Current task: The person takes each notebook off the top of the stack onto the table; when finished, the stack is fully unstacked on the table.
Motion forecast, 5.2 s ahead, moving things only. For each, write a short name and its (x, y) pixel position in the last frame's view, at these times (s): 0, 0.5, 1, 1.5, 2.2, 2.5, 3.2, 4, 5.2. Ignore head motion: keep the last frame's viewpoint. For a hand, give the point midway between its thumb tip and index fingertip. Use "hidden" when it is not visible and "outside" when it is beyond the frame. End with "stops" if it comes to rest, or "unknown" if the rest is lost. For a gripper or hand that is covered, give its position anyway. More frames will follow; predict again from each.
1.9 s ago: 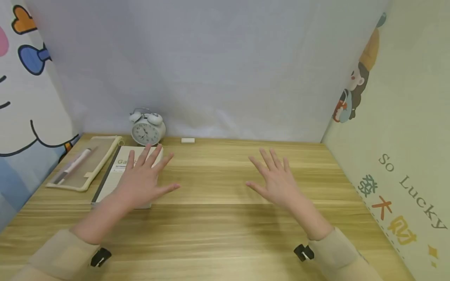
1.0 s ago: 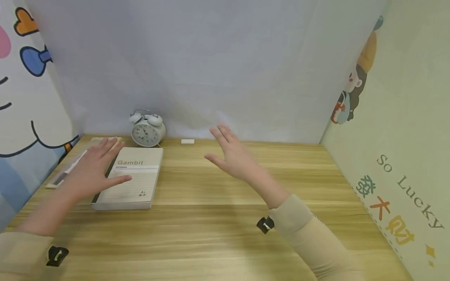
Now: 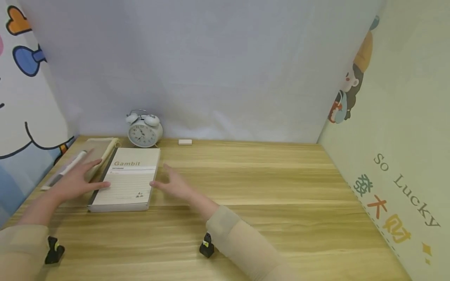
cream Gambit notebook: (127, 178) (127, 178) (129, 171) (139, 162) (159, 156) (170, 157) (186, 172) (182, 178) (180, 182)
left hand: (110, 170) (111, 173) (112, 168) (119, 159) (140, 155) (151, 158) (169, 173) (168, 181) (142, 168)
right hand: (159, 171) (152, 179) (152, 178) (164, 168) (182, 163) (191, 164) (205, 178) (200, 184) (179, 176)

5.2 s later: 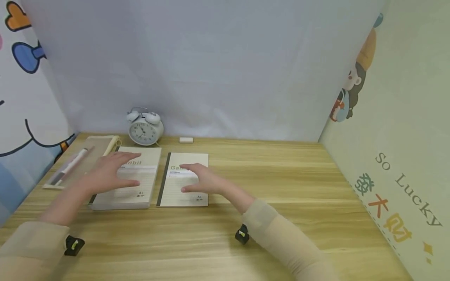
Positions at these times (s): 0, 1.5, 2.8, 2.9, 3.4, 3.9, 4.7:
cream Gambit notebook: (129, 176) (130, 174) (141, 164) (145, 162) (163, 154) (189, 150) (229, 159)
left hand: (143, 167) (114, 173) (124, 163) (128, 163) (145, 155) (170, 151) (209, 157)
right hand: (181, 175) (151, 178) (163, 170) (167, 167) (183, 159) (207, 154) (241, 160)

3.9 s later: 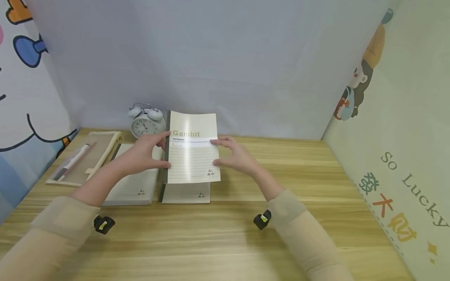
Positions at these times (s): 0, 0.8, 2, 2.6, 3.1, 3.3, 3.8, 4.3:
cream Gambit notebook: (193, 148) (233, 157) (239, 176) stops
left hand: (173, 148) (212, 155) (218, 179) (216, 170) (191, 158) (176, 155) (139, 151) (120, 159)
right hand: (210, 151) (245, 158) (248, 177) (242, 171) (223, 161) (215, 159) (191, 160) (167, 166)

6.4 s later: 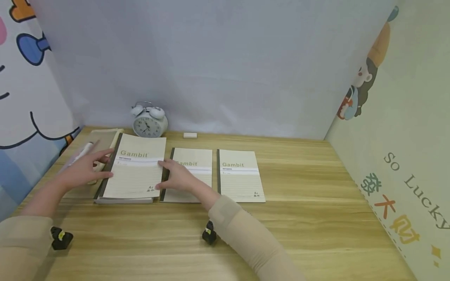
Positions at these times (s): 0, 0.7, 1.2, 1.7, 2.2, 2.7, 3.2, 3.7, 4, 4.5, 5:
cream Gambit notebook: (135, 165) (146, 162) (165, 159) (189, 154) (215, 150) (241, 150) (264, 153) (280, 163) (285, 167) (285, 173) (283, 174)
left hand: (119, 159) (129, 155) (146, 153) (166, 151) (191, 148) (216, 149) (239, 152) (256, 161) (261, 166) (261, 173) (260, 177)
right hand: (159, 171) (172, 165) (189, 158) (210, 150) (233, 147) (257, 150) (276, 153) (291, 159) (295, 164) (294, 171) (292, 173)

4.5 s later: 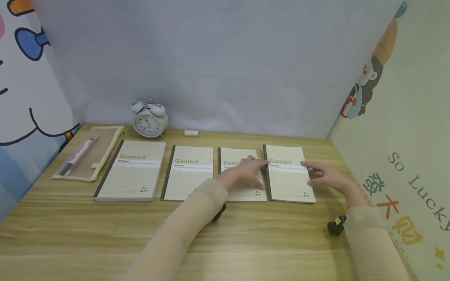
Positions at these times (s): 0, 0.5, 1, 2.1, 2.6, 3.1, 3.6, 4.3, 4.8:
left hand: (263, 172) (262, 176) (262, 175) (224, 160) (187, 153) (150, 154) (129, 157) (122, 161) (122, 160)
right hand: (296, 170) (294, 172) (296, 167) (257, 140) (220, 139) (186, 148) (162, 164) (155, 167) (155, 169)

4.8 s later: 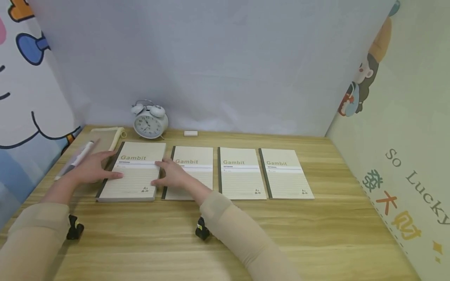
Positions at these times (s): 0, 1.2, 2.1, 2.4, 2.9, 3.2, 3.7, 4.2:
cream Gambit notebook: (134, 169) (130, 166) (123, 192) (114, 212) (112, 238) (110, 244) stops
left hand: (123, 162) (115, 155) (111, 175) (107, 189) (106, 216) (104, 223) (104, 223) (113, 192)
right hand: (155, 170) (157, 165) (151, 175) (147, 192) (143, 216) (142, 222) (142, 222) (145, 205)

